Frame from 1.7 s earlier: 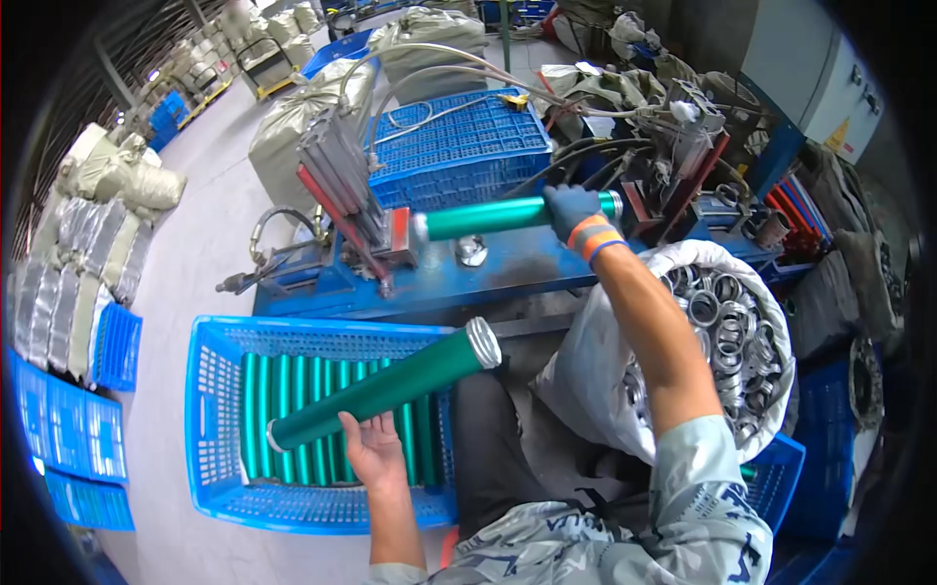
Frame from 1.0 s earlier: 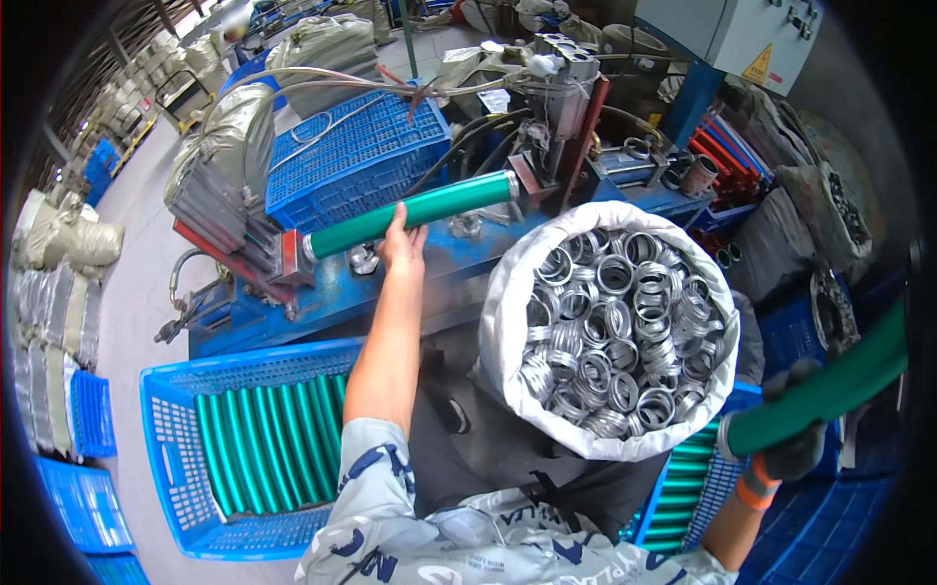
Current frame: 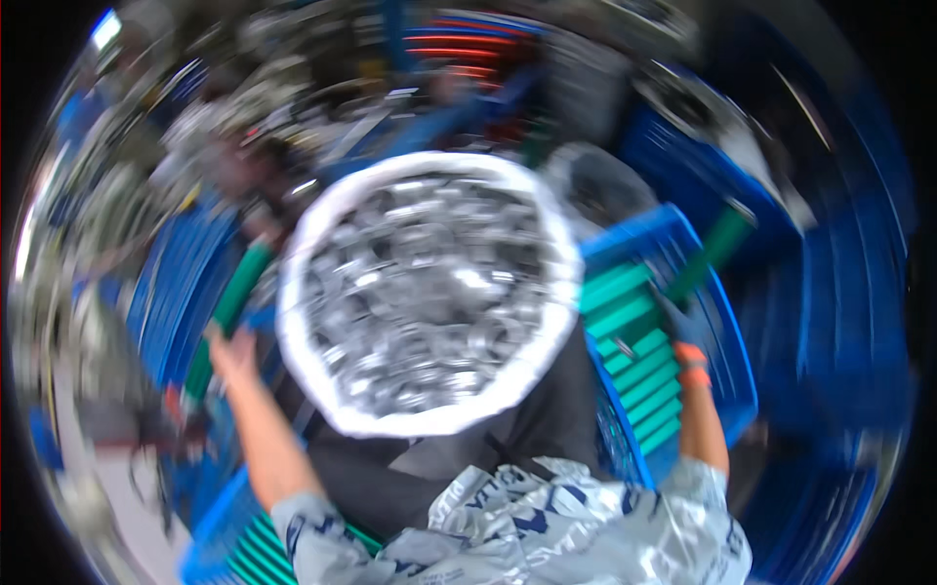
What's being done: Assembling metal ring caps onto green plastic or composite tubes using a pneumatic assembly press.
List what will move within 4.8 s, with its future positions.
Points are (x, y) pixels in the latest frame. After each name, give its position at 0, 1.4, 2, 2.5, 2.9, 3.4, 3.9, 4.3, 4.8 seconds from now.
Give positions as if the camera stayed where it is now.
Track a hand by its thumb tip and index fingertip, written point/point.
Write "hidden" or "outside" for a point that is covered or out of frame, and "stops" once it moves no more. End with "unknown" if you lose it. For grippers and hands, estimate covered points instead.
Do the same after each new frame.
green tube: hidden (363, 478) (337, 493) (273, 474) (341, 509) (344, 515) (309, 506) (295, 533) (304, 513)
threaded metal ring cap: hidden hidden hidden (432, 381) (444, 377) (429, 434) (301, 397) outside outside
threaded metal ring cap: hidden hidden hidden hidden hidden hidden hidden (437, 306) (405, 415)
left hand: (229, 318)/(248, 314) (397, 502)/(386, 515) (387, 505)/(391, 510) (295, 519)/(255, 494) (342, 533)/(310, 496) (350, 537)/(319, 498) (350, 536)/(300, 508) (276, 550)/(265, 516) (284, 530)/(277, 502)
right hand: (671, 304)/(676, 299) (676, 196)/(676, 175) (507, 322)/(499, 309) (457, 351)/(417, 346) (460, 384)/(441, 351) (426, 467)/(390, 382) (431, 346)/(401, 308) (437, 324)/(435, 332) (417, 444)/(390, 400)

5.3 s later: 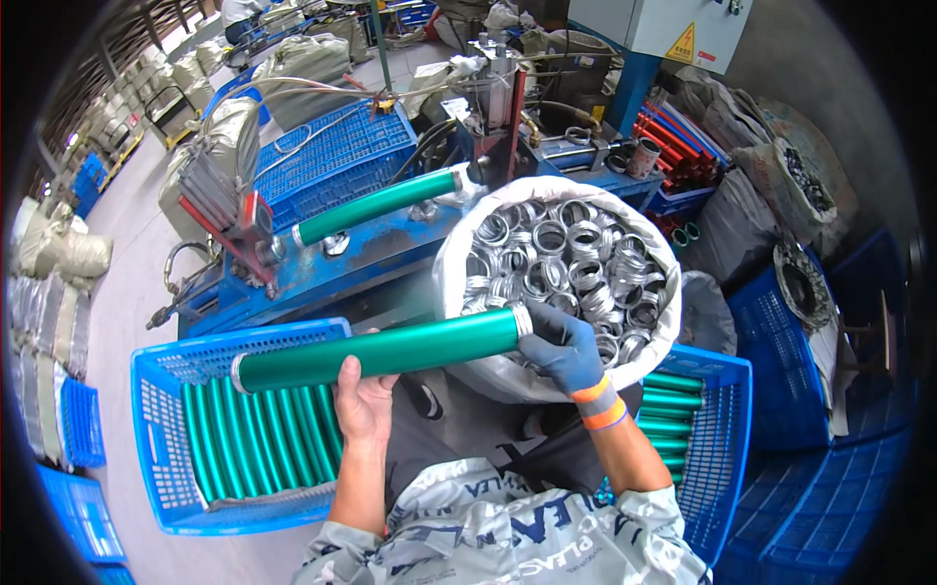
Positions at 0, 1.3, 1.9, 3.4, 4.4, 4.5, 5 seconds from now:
green tube with metal end caps: (376, 203) (454, 36) (769, 285) (664, 438) hidden hidden hidden
green tube: (379, 354) (308, 277) (365, 210) (368, 203) stops
green tube: hidden hidden hidden hidden (305, 423) (312, 419) (277, 415)
threaded metal ring cap: (239, 373) (201, 313) (281, 245) hidden (289, 235) stops
threaded metal ring cap: (521, 322) (408, 229) (448, 178) hidden (450, 175) stops
left hand: (352, 358)/(360, 333) (276, 292)/(297, 277) (356, 200)/(366, 214) (323, 350)/(320, 351) (325, 454)/(303, 455) (323, 461)/(304, 463) (330, 444)/(322, 446)
right hand: (518, 345)/(517, 304) (457, 120)/(469, 88) (710, 367)/(712, 303) (620, 416)/(623, 422) (535, 352)/(535, 321) (540, 357)/(541, 330) (525, 354)/(533, 331)

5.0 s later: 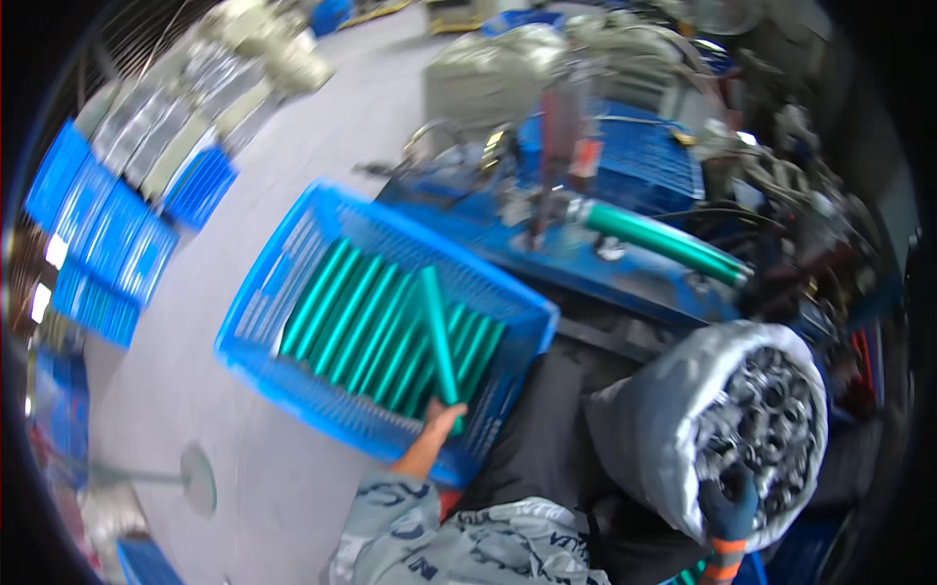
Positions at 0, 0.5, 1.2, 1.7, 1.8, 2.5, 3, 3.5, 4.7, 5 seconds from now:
green tube: (442, 345) (604, 366) (675, 452) (678, 474) (676, 474) (657, 466) (676, 460) (654, 439) (679, 442) (662, 438)
threaded metal ring cap: hidden hidden (728, 479) (752, 494) (750, 500) (742, 496) (741, 461) (550, 337) (559, 381) (523, 373)
threaded metal ring cap: hidden hidden hidden hidden hidden hidden hidden (779, 469) (766, 487) (755, 484)
left hand: (470, 407)/(457, 399) (598, 387)/(592, 344) (657, 464)/(690, 423) (659, 480)/(700, 448) (655, 483)/(700, 454) (642, 478)/(691, 449) (649, 475)/(684, 433) (607, 387)/(631, 383) (630, 410)/(656, 408) (619, 413)/(638, 400)
right hand: (713, 493)/(730, 480) (715, 502)/(733, 498) (732, 481)/(743, 468) (750, 488)/(754, 469) (756, 490)/(760, 467) (731, 520)/(752, 469) (779, 480)/(799, 459) (769, 473)/(776, 478) (765, 497)/(775, 476) (752, 497)/(768, 466)

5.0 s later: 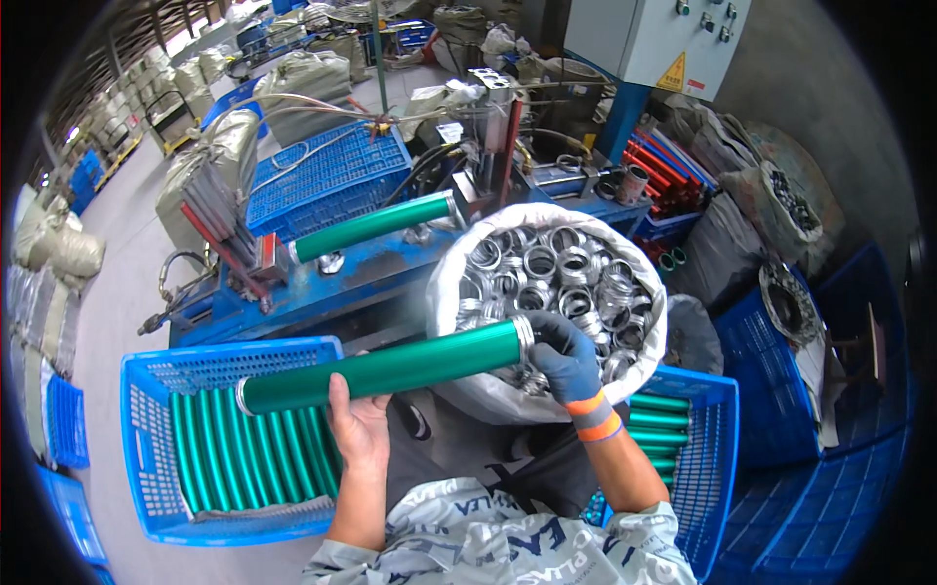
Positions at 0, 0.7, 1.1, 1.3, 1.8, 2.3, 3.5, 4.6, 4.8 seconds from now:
green tube: (370, 225) (370, 225) (368, 216) (331, 204) (706, 160) (755, 252) (640, 472) hidden hidden
green tube: (384, 370) (321, 328) (284, 344) (278, 337) (359, 212) stops
threaded metal ring cap: (293, 253) (293, 253) (293, 236) (252, 225) (409, 141) (773, 100) hidden hidden hidden
threaded metal ring cap: (451, 203) (451, 203) (455, 196) (484, 215) (629, 319) (665, 388) hidden hidden hidden
threaded metal ring cap: (244, 396) (230, 373) (193, 377) (190, 368) (272, 237) (278, 247) hidden (284, 243) (284, 243)
threaded metal ring cap: (523, 338) (385, 264) (337, 276) (333, 265) (441, 179) (440, 190) hidden (439, 192) (439, 192)
left hand: (334, 377)/(349, 357) (270, 356)/(293, 341) (255, 373)/(267, 359) (255, 362)/(267, 349) (354, 208)/(354, 214) (355, 215)/(359, 225) (324, 291)/(324, 294) (295, 440)/(286, 443) (311, 456)/(302, 458)
right hand: (529, 349)/(525, 315) (442, 205)/(437, 206) (403, 207)/(398, 196) (384, 195)/(378, 183) (675, 260)/(664, 218) (721, 345)/(709, 307) (603, 452)/(599, 460) (481, 323)/(480, 297) (495, 321)/(484, 290)

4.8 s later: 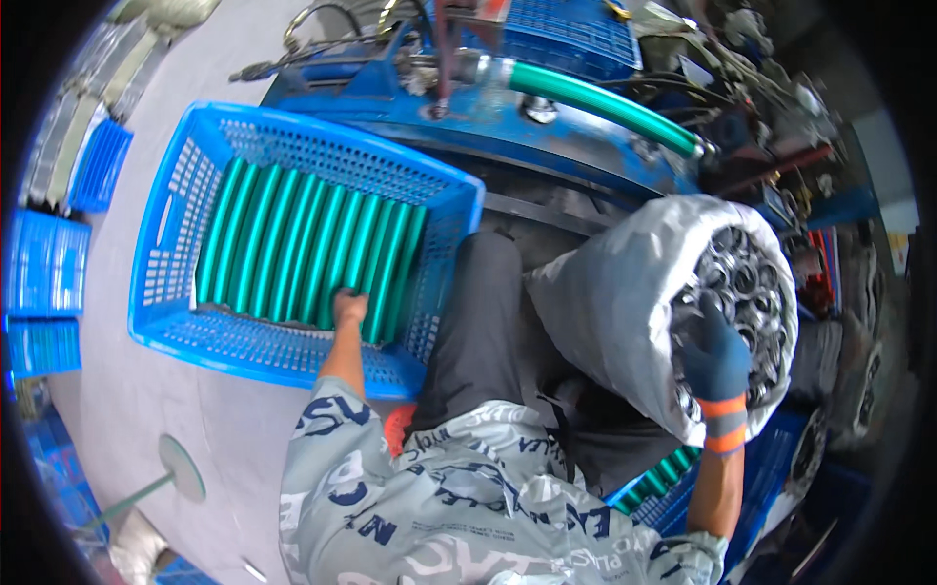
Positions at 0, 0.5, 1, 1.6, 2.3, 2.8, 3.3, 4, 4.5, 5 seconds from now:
green tube: hidden (376, 268) (352, 148) (694, 387) (675, 369) (704, 307) (690, 355) (675, 339) (604, 242) (486, 169)
threaded metal ring cap: (505, 73) (505, 73) (505, 73) (505, 73) (505, 73) (505, 73) (505, 73) (505, 73) (505, 73) (490, 60)
threaded metal ring cap: hidden hidden hidden (765, 399) (751, 393) outside (416, 174) (396, 185) (373, 191) (300, 183)
threaded metal ring cap: hidden hidden hidden (738, 434) (727, 433) (749, 380) (745, 409) (731, 377) (755, 297) (661, 175)
left hand: (367, 294)/(354, 289) (386, 318)/(374, 321) (377, 172)/(354, 156) (584, 352)/(654, 306) (587, 339)/(651, 302) (616, 297)/(599, 193) (585, 279)/(603, 251) (577, 284)/(592, 247) (481, 203)/(519, 195) (401, 185)/(430, 174)
right hand: (696, 335)/(707, 298) (688, 363)/(691, 346) (722, 356)/(733, 338) (739, 427)/(761, 360) (719, 419)/(757, 353) (767, 407)/(745, 381) (725, 441)/(762, 371) (723, 393)/(740, 340) (798, 305)/(796, 259) (643, 120)/(646, 103)

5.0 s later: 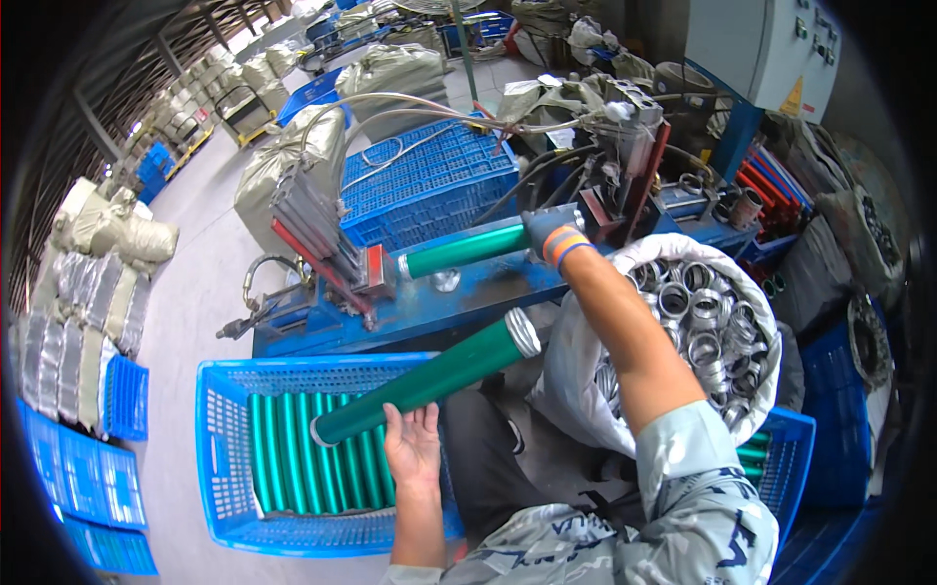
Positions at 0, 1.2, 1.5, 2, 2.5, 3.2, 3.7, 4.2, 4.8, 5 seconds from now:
green tube: (489, 244) (867, 339) (866, 407) (735, 532) (706, 511) hidden hidden hidden hidden hidden
green tube: (425, 383) (484, 244) (488, 249) (486, 233) stops
green tube: hidden hidden hidden hidden hidden hidden hidden (419, 433) (351, 379) (504, 373)
threaded metal ring cap: (403, 266) (913, 221) (862, 412) (790, 510) hidden hidden hidden hidden hidden hidden
threaded metal ring cap: (577, 222) (770, 450) (779, 467) (668, 548) hidden hidden hidden hidden hidden hidden
threaded metal ring cap: (321, 430) (386, 272) (388, 274) hidden hidden (401, 262) stops
threaded metal ring cap: (523, 332) (576, 222) (580, 226) hidden hidden (573, 219) stops
left hand: (384, 408)/(400, 390) (476, 237)/(481, 245) (480, 240)/(484, 253) (475, 234)/(473, 247) (427, 326)/(422, 335) (405, 477)/(393, 482) (372, 466)/(362, 465) (439, 452)/(419, 458) (384, 390)/(366, 382) (492, 417)/(480, 371)
right hand: (535, 238)/(530, 221) (831, 421)/(821, 389) (831, 450)/(830, 422) (709, 533)/(707, 543) (679, 493)/(666, 505) (787, 422)/(786, 403) (663, 412)/(662, 385) (661, 417)/(659, 405) (699, 381)/(691, 376) (722, 380)/(698, 365)

